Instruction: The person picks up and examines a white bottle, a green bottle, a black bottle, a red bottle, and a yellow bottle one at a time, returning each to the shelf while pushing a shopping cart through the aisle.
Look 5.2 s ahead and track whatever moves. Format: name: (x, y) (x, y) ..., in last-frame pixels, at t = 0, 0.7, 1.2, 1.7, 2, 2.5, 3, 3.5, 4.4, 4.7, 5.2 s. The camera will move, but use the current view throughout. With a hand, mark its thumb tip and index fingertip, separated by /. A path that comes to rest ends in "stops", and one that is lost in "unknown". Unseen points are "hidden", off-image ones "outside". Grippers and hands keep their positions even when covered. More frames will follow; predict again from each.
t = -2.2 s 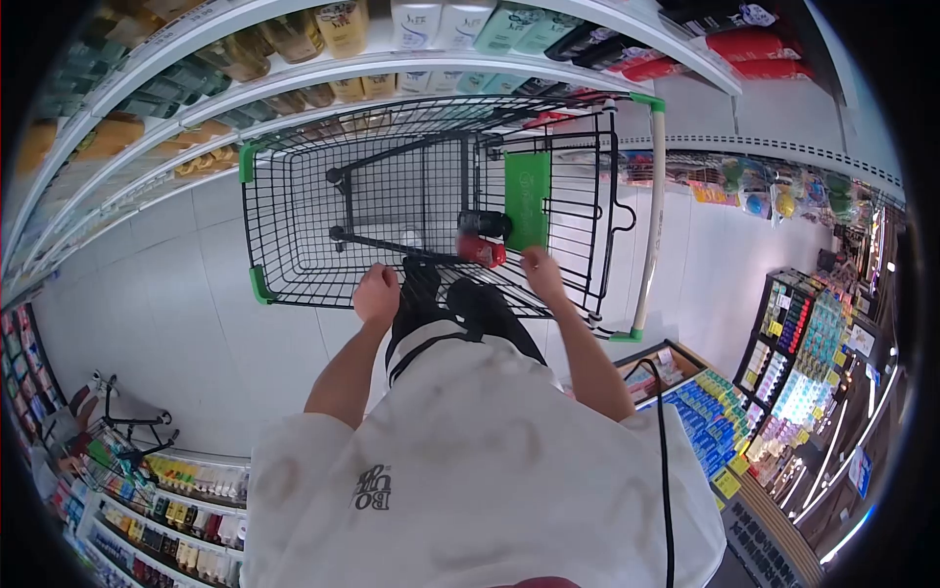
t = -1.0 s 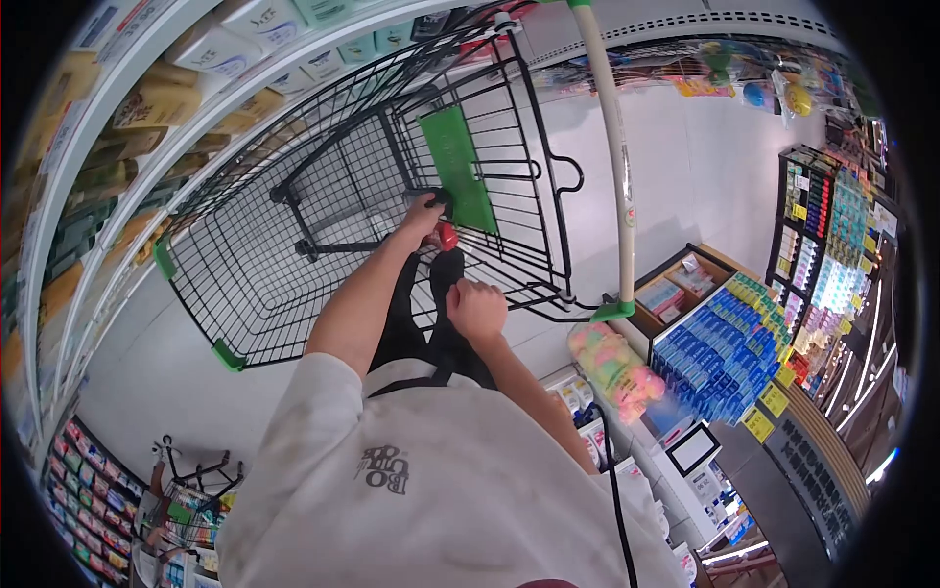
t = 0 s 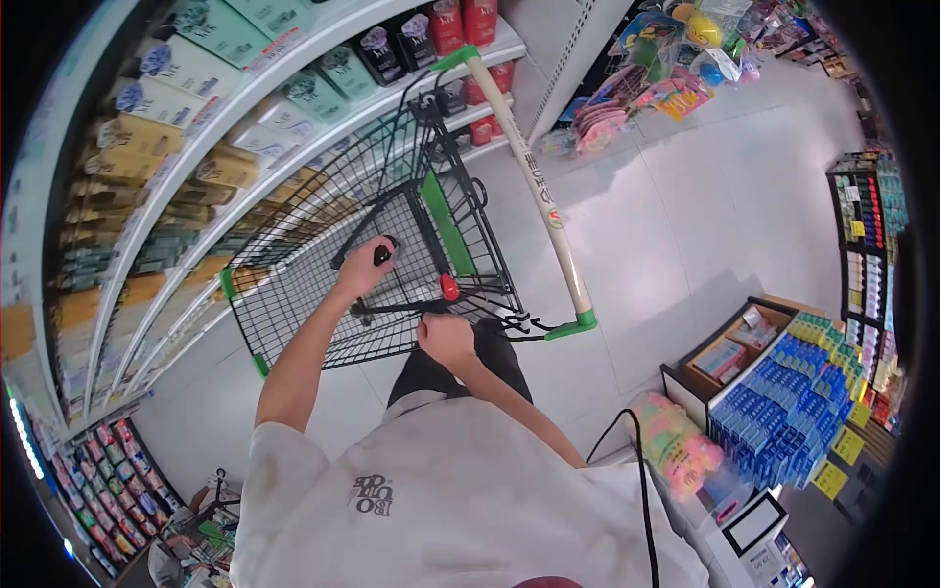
black pump shampoo bottle: (382, 253) (440, 397) (443, 422) (284, 430) (212, 429) (207, 428) (246, 395) (321, 424) (178, 419) (167, 420) (162, 406)
left hand: (391, 264)/(388, 251) (428, 400)/(431, 378) (348, 401)/(343, 351) (361, 469)/(307, 383) (290, 463)/(253, 387) (277, 463)/(246, 387) (320, 451)/(304, 370) (372, 472)/(374, 366) (257, 461)/(229, 374) (239, 462)/(215, 376) (230, 446)/(204, 365)
right hand: (422, 325)/(431, 328) (434, 388)/(426, 338) (430, 404)/(428, 344) (342, 384)/(337, 333) (249, 405)/(260, 351) (246, 355)/(272, 362) (269, 501)/(256, 453) (304, 449)/(293, 341) (344, 405)/(363, 415) (259, 418)/(252, 413) (239, 415)/(236, 370)

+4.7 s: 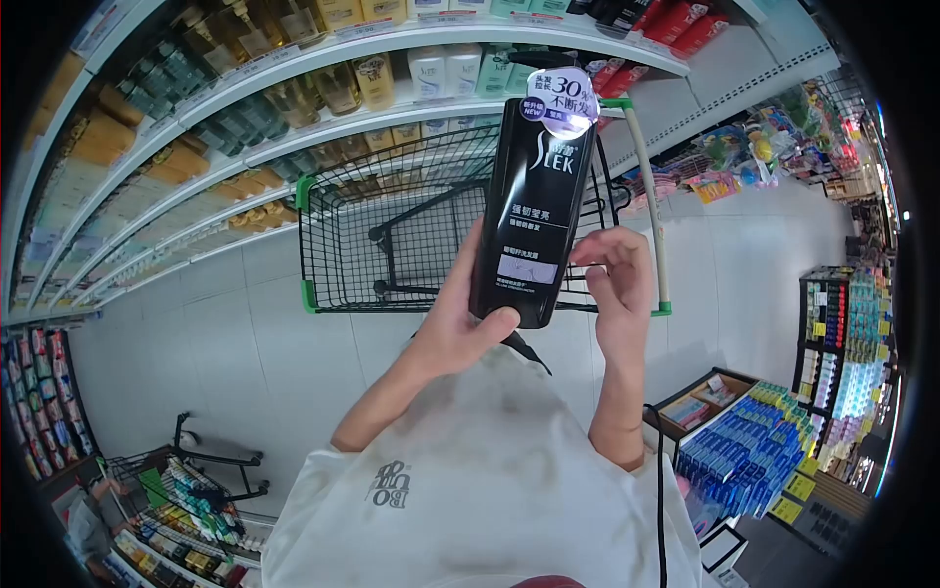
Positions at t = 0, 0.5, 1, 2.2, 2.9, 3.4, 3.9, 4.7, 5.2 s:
black pump shampoo bottle: (533, 203) (497, 192) (572, 228) (526, 237) (689, 69) outside outside stops
left hand: (523, 316)/(483, 217) (488, 302)/(456, 204) (512, 349)/(538, 279) (554, 269)/(495, 136) (419, 277)/(418, 278) stops
right hand: (600, 257)/(605, 247) (552, 256)/(569, 211) (620, 270)/(558, 197) (592, 252)/(525, 208) (675, 69)/(685, 61) outside outside (586, 8)/(619, 5) (544, 255)/(545, 256)

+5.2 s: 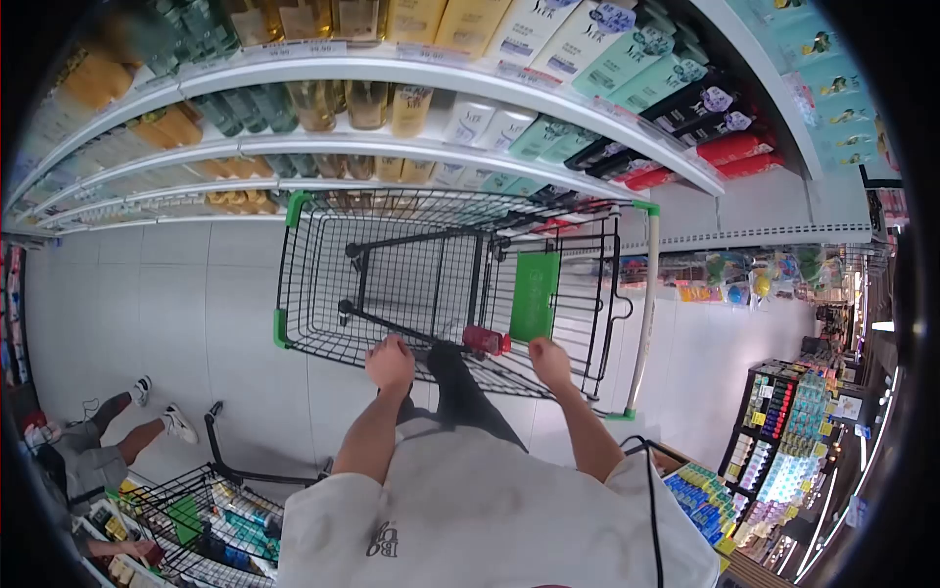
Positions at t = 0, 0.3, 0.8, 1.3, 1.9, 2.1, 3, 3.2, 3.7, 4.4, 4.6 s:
left hand: (401, 344)/(400, 344) (403, 350)/(400, 351) (419, 367)/(416, 367) (640, 446)/(628, 433) (628, 460)/(633, 432) (645, 432)/(639, 427) (618, 402)/(613, 428) (616, 422)/(610, 432) (622, 410)/(619, 436) (645, 425)/(630, 432) (634, 404)/(619, 417)
right hand: (532, 346)/(532, 347) (516, 379)/(517, 377) (524, 385)/(524, 389) stops

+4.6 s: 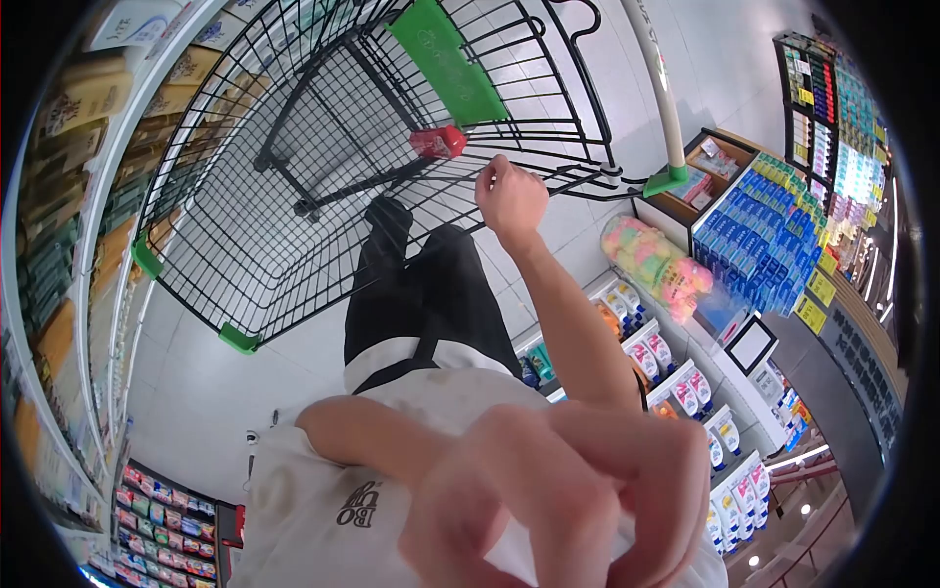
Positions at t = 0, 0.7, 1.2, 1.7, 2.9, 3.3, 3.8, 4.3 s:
red pump shampoo bottle: (436, 143) (437, 141) (436, 143) (403, 136) (519, 132) (584, 176) (575, 251) (604, 270)
left hand: outside (461, 157)/(451, 137) (460, 153)/(457, 136) (422, 158)/(417, 150) (705, 524)/(743, 366) (555, 421)/(560, 372) (608, 582)/(634, 413) (581, 504)/(515, 536)

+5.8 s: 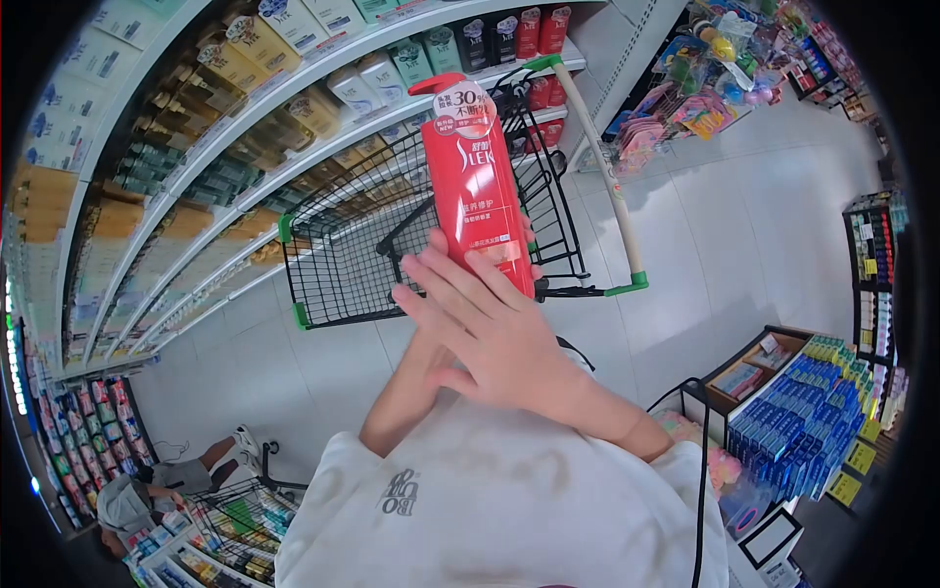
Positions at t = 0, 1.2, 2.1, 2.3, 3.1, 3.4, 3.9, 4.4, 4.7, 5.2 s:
red pump shampoo bottle: (477, 198) (433, 214) (371, 168) (449, 91) outside outside outside stops
wire shopping cart with green trim: (411, 228) (411, 228) (411, 228) (411, 228) (411, 228) (411, 228) (411, 228) (411, 228) (424, 226) (413, 254)
left hand: (439, 222)/(511, 216) (401, 253)/(448, 216) (372, 241)/(346, 176) (389, 248)/(394, 222) (427, 315)/(414, 307) (432, 317)/(419, 313) (431, 316)/(418, 318) (431, 314)/(419, 321) (426, 312)/(415, 316) (410, 341)/(400, 343)
right hand: (439, 379)/(403, 295) (449, 192)/(485, 129) (374, 141)/(386, 134) (469, 54)/(475, 57) outside outside outside (618, 68)/(631, 58) (616, 190)/(609, 209) (578, 228)/(592, 227)

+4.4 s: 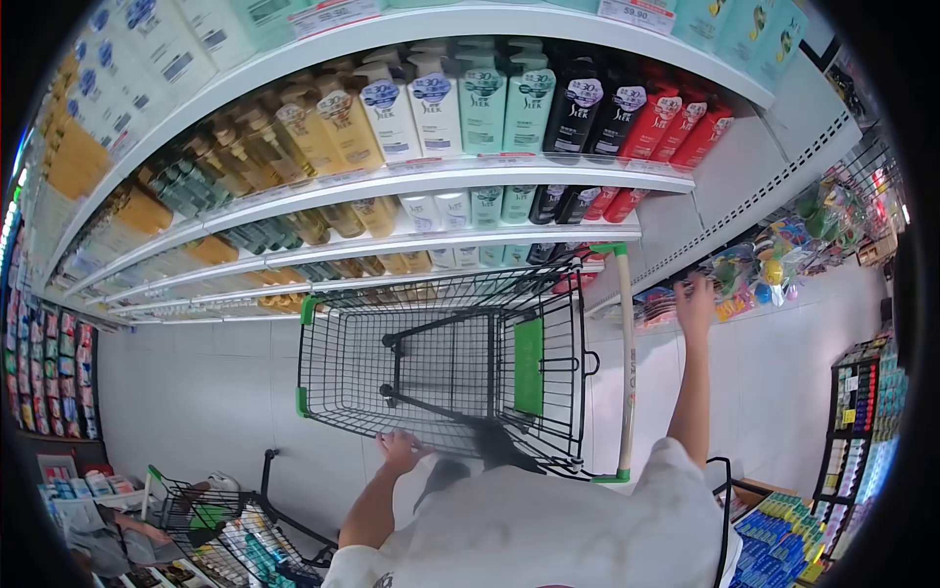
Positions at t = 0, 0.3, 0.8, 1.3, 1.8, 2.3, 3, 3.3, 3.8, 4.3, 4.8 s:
wire shopping cart with green trim: (448, 365) (447, 358) (432, 379) (366, 387) (289, 384) (236, 402) (201, 392) (188, 389) (166, 383) (153, 380) (139, 382)
left hand: (433, 451)/(419, 451) (429, 450)/(416, 446) (407, 469)/(395, 464) (348, 466)/(336, 459) (365, 450)/(356, 435) (293, 464)/(285, 467) (241, 460)/(230, 461) (224, 451)/(215, 453) (196, 436)/(194, 438) (171, 427)/(170, 428) (147, 418)/(148, 421)
right hand: (678, 284)/(692, 275) (632, 394)/(619, 402) (589, 423)/(601, 424) (498, 416)/(509, 407) (361, 416)/(382, 401) (298, 409)/(285, 376) (236, 394)/(227, 380) (218, 388)/(208, 374) (189, 356)/(188, 353) (166, 353)/(169, 352) (147, 356)/(149, 354)

